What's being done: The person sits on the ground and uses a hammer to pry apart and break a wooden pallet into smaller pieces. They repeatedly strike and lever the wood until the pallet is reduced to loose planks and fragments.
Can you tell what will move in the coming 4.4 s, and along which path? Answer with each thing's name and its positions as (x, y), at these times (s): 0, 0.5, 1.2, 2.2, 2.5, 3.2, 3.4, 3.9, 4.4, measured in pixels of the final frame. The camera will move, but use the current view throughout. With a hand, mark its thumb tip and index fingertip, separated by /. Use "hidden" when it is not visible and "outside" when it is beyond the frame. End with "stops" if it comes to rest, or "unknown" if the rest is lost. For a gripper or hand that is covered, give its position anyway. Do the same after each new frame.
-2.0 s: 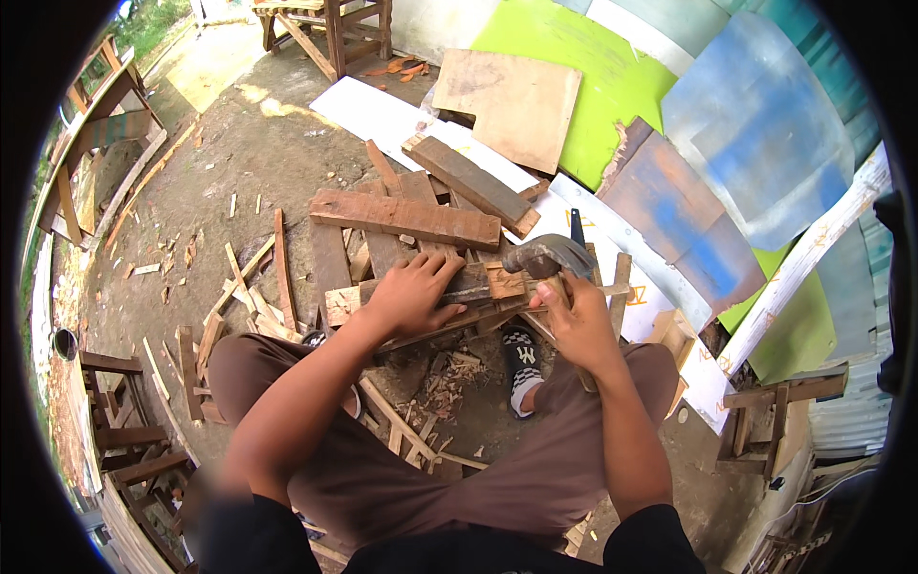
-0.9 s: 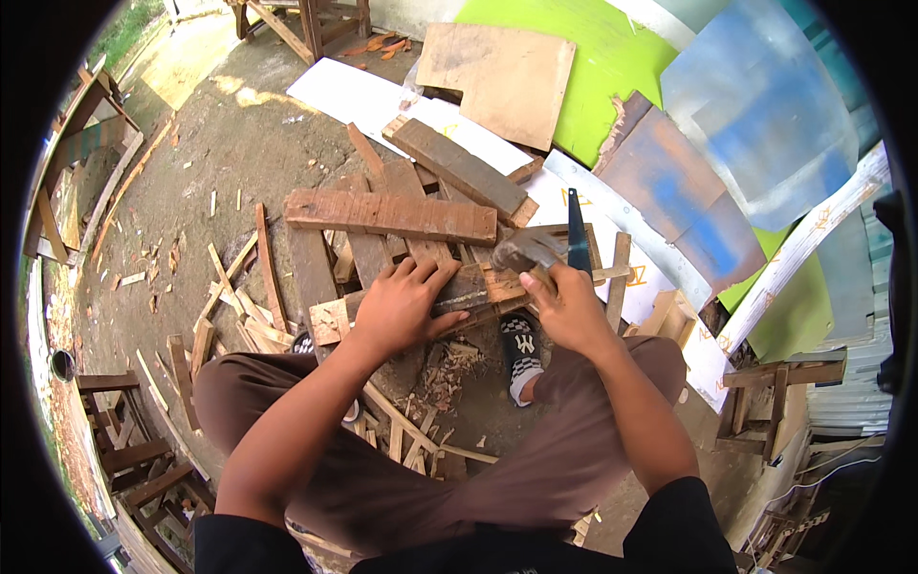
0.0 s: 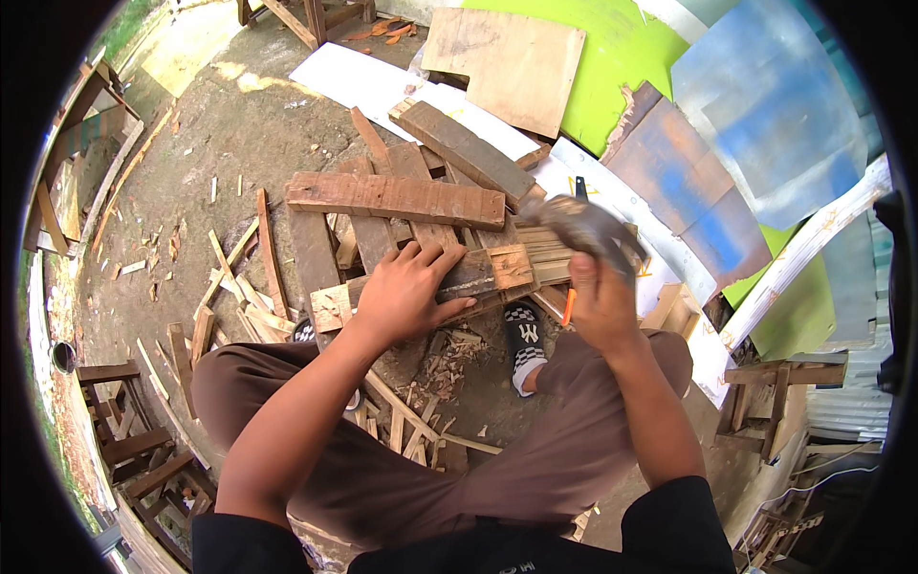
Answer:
claw hammer with wooden handle: (591, 261) (578, 292) (611, 257) (619, 266) (572, 284) (563, 290) (560, 288) (592, 284) (579, 302)
right hand: (560, 252)/(561, 260) (563, 280)/(557, 284) (606, 266)/(602, 223) (598, 269)/(589, 236) (569, 277)/(558, 248) (561, 273)/(554, 252) (557, 281)/(550, 253) (594, 273)/(583, 247) (582, 287)/(571, 261)

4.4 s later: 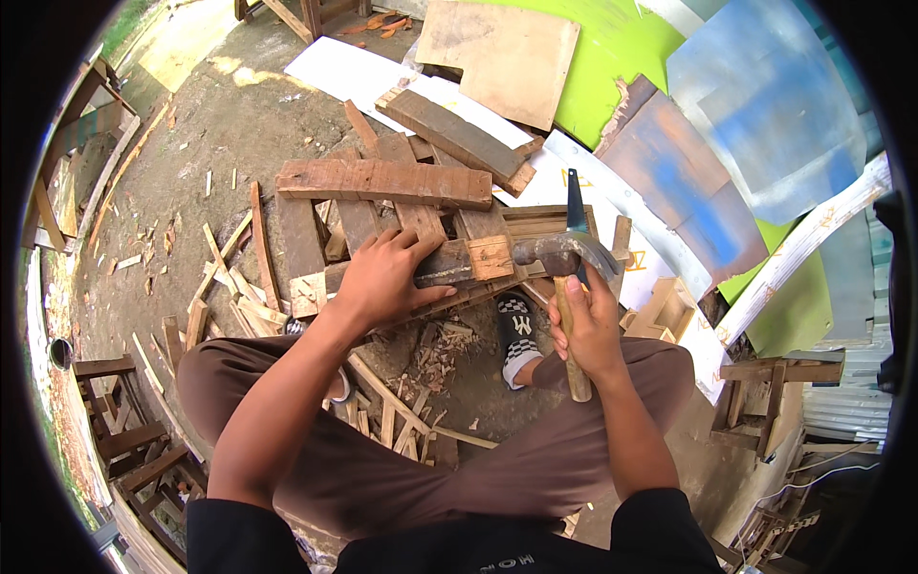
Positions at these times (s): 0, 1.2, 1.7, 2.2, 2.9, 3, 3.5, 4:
claw hammer with wooden handle: (567, 291) (548, 264) (561, 258) (557, 258) (545, 275) (527, 279) (510, 268) (506, 268)
dark wooden plank with pale notched ends: (402, 277) (390, 279) (390, 281) (391, 280) (390, 279) stops
left hand: (446, 292)/(433, 238) (432, 292)/(417, 236) stops
right hand: (569, 276)/(559, 250) (547, 233)/(541, 214) (555, 234)/(549, 210) (548, 245)/(543, 225) (537, 262)/(530, 267) (512, 270)/(516, 285) (500, 256)/(494, 229) (491, 267)/(491, 238)

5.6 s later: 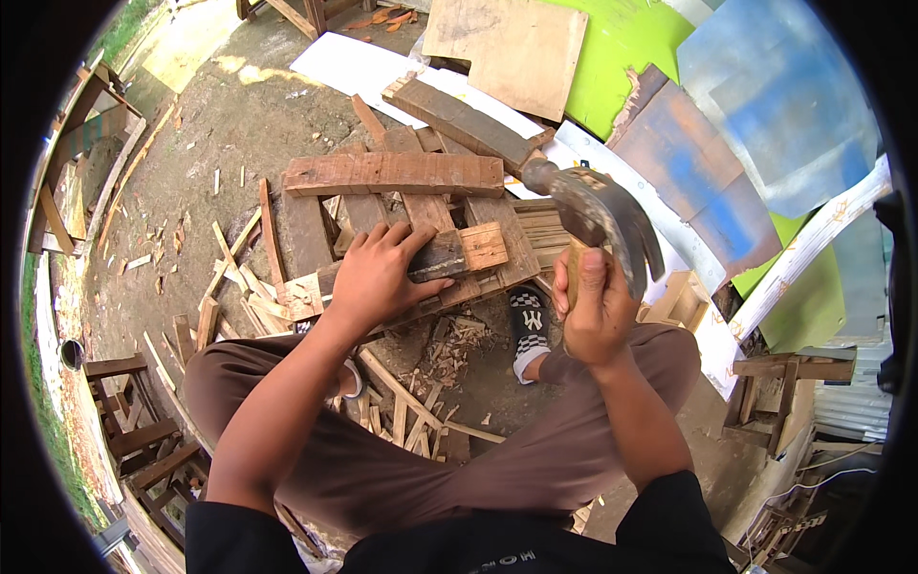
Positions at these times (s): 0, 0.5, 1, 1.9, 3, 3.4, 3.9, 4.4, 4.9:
claw hammer with wooden handle: (588, 251) (577, 274) (525, 276) (629, 235) (616, 235) (612, 241) (586, 247) (599, 228) (601, 261)
dark wooden plank with pale notched ends: (396, 271) (395, 271) (392, 270) (395, 259) (393, 236) (390, 209) (398, 218) (402, 251) (429, 303)
left hand: (442, 284)/(426, 231) (441, 287)/(422, 230) (440, 287)/(422, 233) (441, 277)/(429, 221) (411, 267)/(425, 217) (417, 229)/(426, 185) (394, 169)/(392, 182) (396, 180)/(419, 205) (449, 267)/(424, 222)
right hand: (587, 254)/(564, 266) (549, 264)/(549, 229) (510, 278)/(507, 250) (623, 226)/(615, 196) (605, 223)/(601, 203) (601, 226)/(597, 212) (576, 244)/(595, 207) (656, 206)/(601, 230) (620, 185)/(620, 203)

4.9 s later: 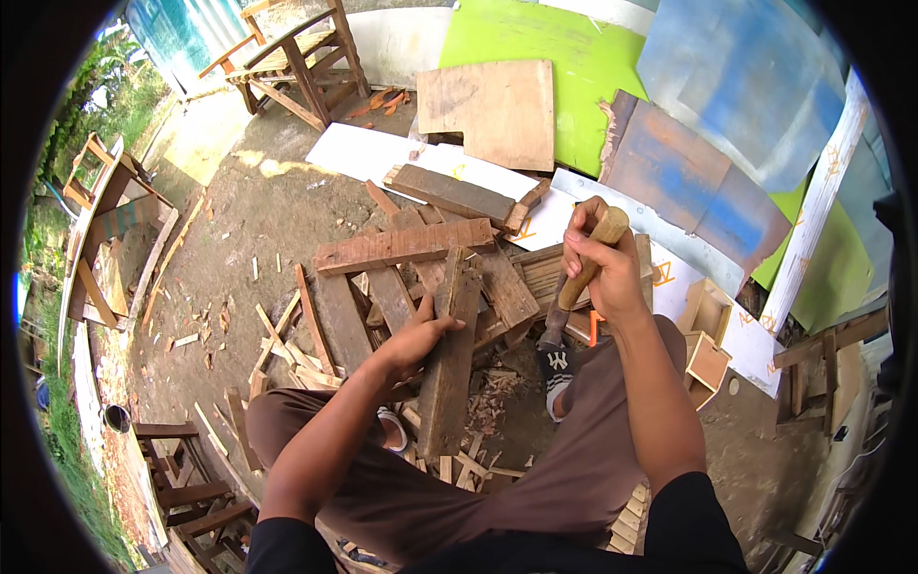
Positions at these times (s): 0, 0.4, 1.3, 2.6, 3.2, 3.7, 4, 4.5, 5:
claw hammer with wooden handle: (574, 287) (529, 292) (522, 280) (492, 300) (468, 328) (477, 353) (484, 361) (467, 361) (485, 351)
dark wooden plank with pale notched ends: (450, 354) (456, 362) (460, 371) (480, 371) (497, 386) (506, 396) stops
left hand: (461, 320)/(439, 286) (471, 323)/(450, 304) (473, 328)/(451, 312) (456, 385)/(506, 393) (477, 399)/(525, 414) (485, 416)/(526, 424) (483, 418)/(530, 431) (483, 418)/(531, 425) (475, 383)/(529, 392)
right hand: (574, 218)/(581, 233) (531, 195)/(543, 235) (550, 175)/(556, 208) (526, 204)/(518, 235) (521, 216)/(516, 280) (552, 285)/(547, 331) (565, 313)/(557, 354) (497, 319)/(512, 358) (522, 266)/(536, 316)

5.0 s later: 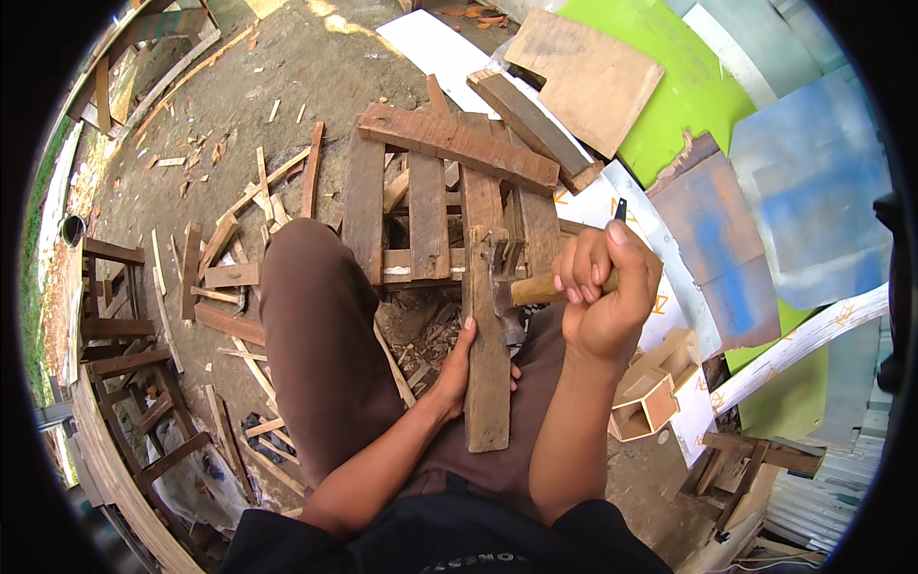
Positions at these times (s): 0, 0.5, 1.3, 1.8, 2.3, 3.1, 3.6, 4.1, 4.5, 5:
claw hammer with wooden handle: (536, 290) (527, 310) (530, 338) (549, 323) (545, 318) (546, 338) (579, 283) (561, 223) (507, 217) (506, 216)
dark wooden plank with pale notched ends: (488, 340) (492, 352) (489, 350) (495, 349) (496, 349) (491, 348) (491, 331) (401, 161) (425, 171) (457, 196)
left hand: (467, 315)/(511, 348) (470, 335)/(510, 346) (473, 337)/(504, 343) (477, 326)/(504, 347) (484, 323)/(506, 346) (481, 326)/(502, 350) (487, 310)/(501, 340) (392, 129)/(402, 159) (426, 156)/(407, 201) (449, 168)/(461, 207)
right hand: (621, 227)/(605, 280) (618, 312)/(589, 340) (591, 404)/(564, 407) (636, 312)/(615, 346) (631, 314)/(608, 346) (609, 384)/(587, 394) (687, 212)/(681, 252) (655, 195)/(639, 219) (587, 182)/(575, 201) (564, 180)/(555, 194)

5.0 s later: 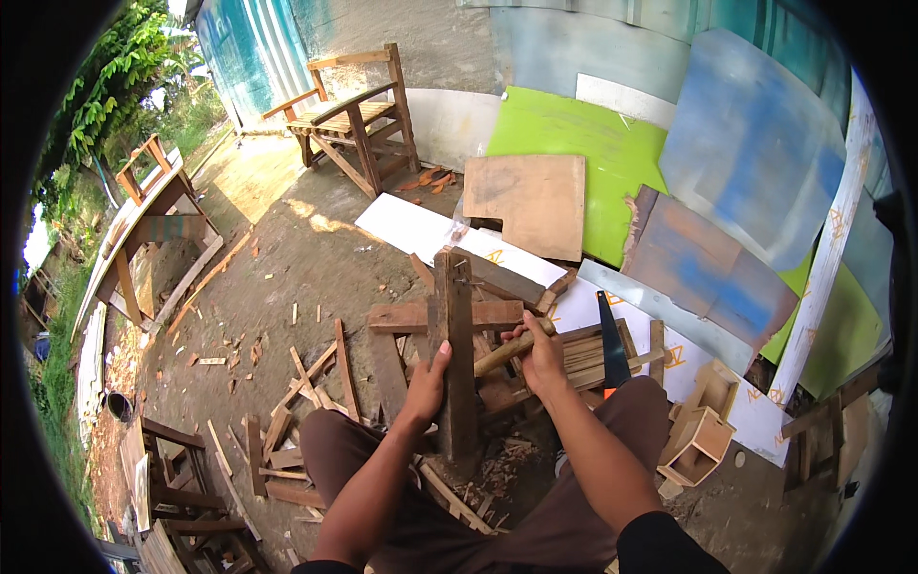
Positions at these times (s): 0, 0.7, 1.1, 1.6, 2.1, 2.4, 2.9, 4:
claw hammer with wooden handle: (498, 356) (561, 365) (567, 354) (565, 349) (562, 348) (541, 356) (511, 373) (492, 406)
dark wooden plank with pale notched ends: (455, 356) (473, 384) (484, 385) (485, 393) (497, 410) (503, 424) (519, 435) (538, 454)
left hand: (440, 340)/(463, 363) (482, 376)/(465, 397) (493, 383)/(475, 396) (496, 390)/(476, 397) (494, 390)/(494, 415) (489, 410)/(508, 426) (491, 435)/(523, 441) (516, 467)/(549, 484)
right hand: (529, 310)/(527, 324) (604, 283)/(610, 320) (617, 273)/(618, 307) (633, 274)/(629, 304) (611, 279)/(608, 314) (580, 280)/(583, 316) (548, 291)/(549, 327) (522, 418)/(537, 433)

